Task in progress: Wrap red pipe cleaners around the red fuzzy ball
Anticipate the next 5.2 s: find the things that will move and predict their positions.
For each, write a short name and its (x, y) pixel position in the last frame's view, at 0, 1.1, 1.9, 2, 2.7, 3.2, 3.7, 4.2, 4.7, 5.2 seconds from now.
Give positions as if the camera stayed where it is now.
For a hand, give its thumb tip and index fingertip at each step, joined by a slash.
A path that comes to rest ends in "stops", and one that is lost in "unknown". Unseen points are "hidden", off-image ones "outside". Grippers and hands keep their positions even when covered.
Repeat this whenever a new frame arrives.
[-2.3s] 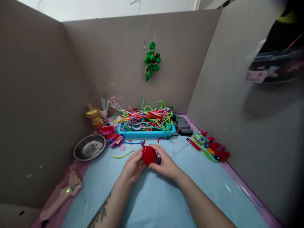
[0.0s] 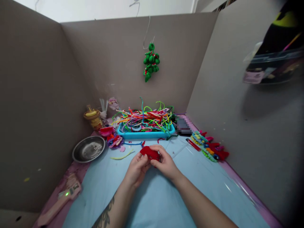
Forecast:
red fuzzy pipe-cleaner ball: (149, 154) (147, 150) (144, 150) (144, 151) (136, 147) (136, 146) (138, 148) (141, 149) (144, 150) (143, 151)
left hand: (148, 155)/(150, 150) (147, 154)/(147, 152) (144, 152)/(144, 149) (143, 152)/(144, 149) (134, 149)/(135, 146) (133, 149)/(134, 146) (136, 149)/(137, 146) (140, 150)/(141, 146) (143, 152)/(144, 147) (142, 152)/(142, 148)
right hand: (151, 160)/(150, 150) (154, 160)/(147, 157) (154, 160)/(146, 158) (154, 161)/(146, 158) (158, 153)/(156, 157) (160, 148)/(160, 152) (156, 154)/(153, 152) (156, 151)/(156, 154) (153, 152)/(155, 155) (153, 155)/(155, 151)

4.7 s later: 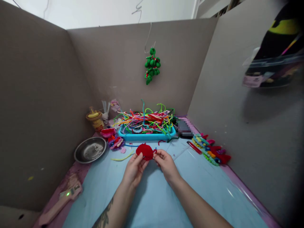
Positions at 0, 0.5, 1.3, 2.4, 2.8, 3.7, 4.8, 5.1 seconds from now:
left hand: (143, 154)/(144, 149) (142, 154)/(142, 150) (149, 158)/(147, 154) (146, 154)/(146, 150) (150, 158)/(146, 152) (147, 156)/(144, 148) (142, 154)/(137, 146) (143, 156)/(141, 146)
right hand: (153, 154)/(155, 157) (153, 157)/(155, 153) (150, 163)/(146, 165) (154, 157)/(151, 158) (152, 160)/(153, 159) (153, 158)/(151, 157) (151, 160)/(150, 162) (156, 155)/(155, 155)

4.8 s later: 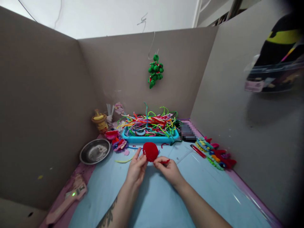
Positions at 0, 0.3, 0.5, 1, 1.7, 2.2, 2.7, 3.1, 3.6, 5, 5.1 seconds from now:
left hand: (146, 156)/(140, 148) (147, 157)/(144, 148) (148, 158)/(146, 151) (146, 156)/(148, 151) (145, 154)/(143, 150) (149, 157)/(147, 152) (150, 157)/(147, 153) (145, 153)/(144, 151) (147, 154)/(146, 155) (151, 156)/(149, 156) (151, 156)/(149, 156)
right hand: (155, 162)/(154, 164) (159, 157)/(159, 157) (165, 153)/(164, 154) (164, 156)/(160, 159) (154, 162)/(156, 165) (153, 164)/(155, 165) (154, 161)/(156, 160) (155, 161)/(158, 162) (155, 160)/(158, 161) (159, 158)/(166, 157) (160, 158)/(167, 157)

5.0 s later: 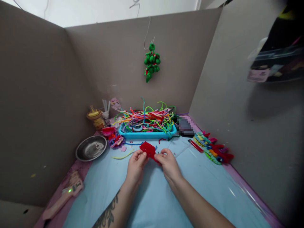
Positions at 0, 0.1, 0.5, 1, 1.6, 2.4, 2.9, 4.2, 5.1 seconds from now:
left hand: (147, 153)/(145, 153) (147, 153)/(145, 153) (145, 152)/(145, 151) (147, 153)/(144, 151) (146, 153)/(143, 151) (143, 151)/(142, 152) (142, 150)/(143, 151) (144, 151)/(142, 152) (151, 159)/(145, 157)
right hand: (155, 155)/(162, 153) (156, 154)/(163, 153) (153, 155)/(161, 156) (152, 156)/(157, 155) (152, 159)/(159, 158) (152, 158)/(159, 158) (153, 158)/(159, 158) (152, 156)/(160, 157) (154, 156)/(151, 157)

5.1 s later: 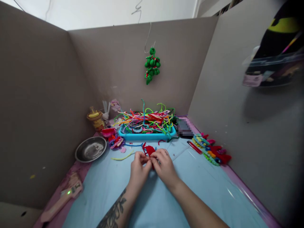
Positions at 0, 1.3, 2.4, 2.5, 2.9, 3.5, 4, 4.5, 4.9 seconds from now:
red fuzzy pipe-cleaner ball: (149, 152) (157, 168) (157, 161) (157, 161) (156, 162) (156, 164) (155, 162) (156, 165) (148, 152)
left hand: (151, 160)/(145, 158) (156, 163)/(154, 162) (154, 161)/(153, 157) (153, 160)/(152, 156) (151, 158)/(150, 154) (153, 161)/(150, 156) (152, 160)/(148, 157) (152, 155)/(157, 163) (144, 152)/(145, 151)
right hand: (154, 157)/(151, 159) (154, 155)/(154, 158) (160, 148)/(160, 151) (161, 147)/(161, 151) (157, 160)/(159, 151) (156, 159)/(160, 154) (159, 151)/(158, 153) (156, 159)/(151, 157) (154, 164)/(150, 163)

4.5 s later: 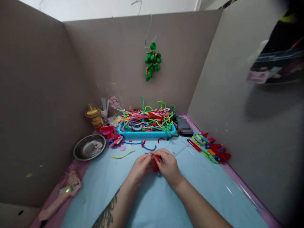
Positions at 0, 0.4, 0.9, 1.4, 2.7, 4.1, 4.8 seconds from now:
red fuzzy pipe-cleaner ball: (155, 163) (147, 150) (144, 148) (144, 147) (149, 148) (148, 148) (150, 157)
left hand: (152, 154)/(156, 161) (144, 150)/(145, 149) (142, 150)/(143, 148) (143, 151)/(137, 151) (148, 153)/(140, 150) (145, 152)/(140, 144) (153, 165)/(148, 145)
right hand: (156, 157)/(151, 155) (154, 162)/(149, 162) (152, 157)/(148, 158) (148, 155)/(149, 158) (154, 151)/(158, 154) (151, 154)/(152, 153) (155, 158)/(155, 159)

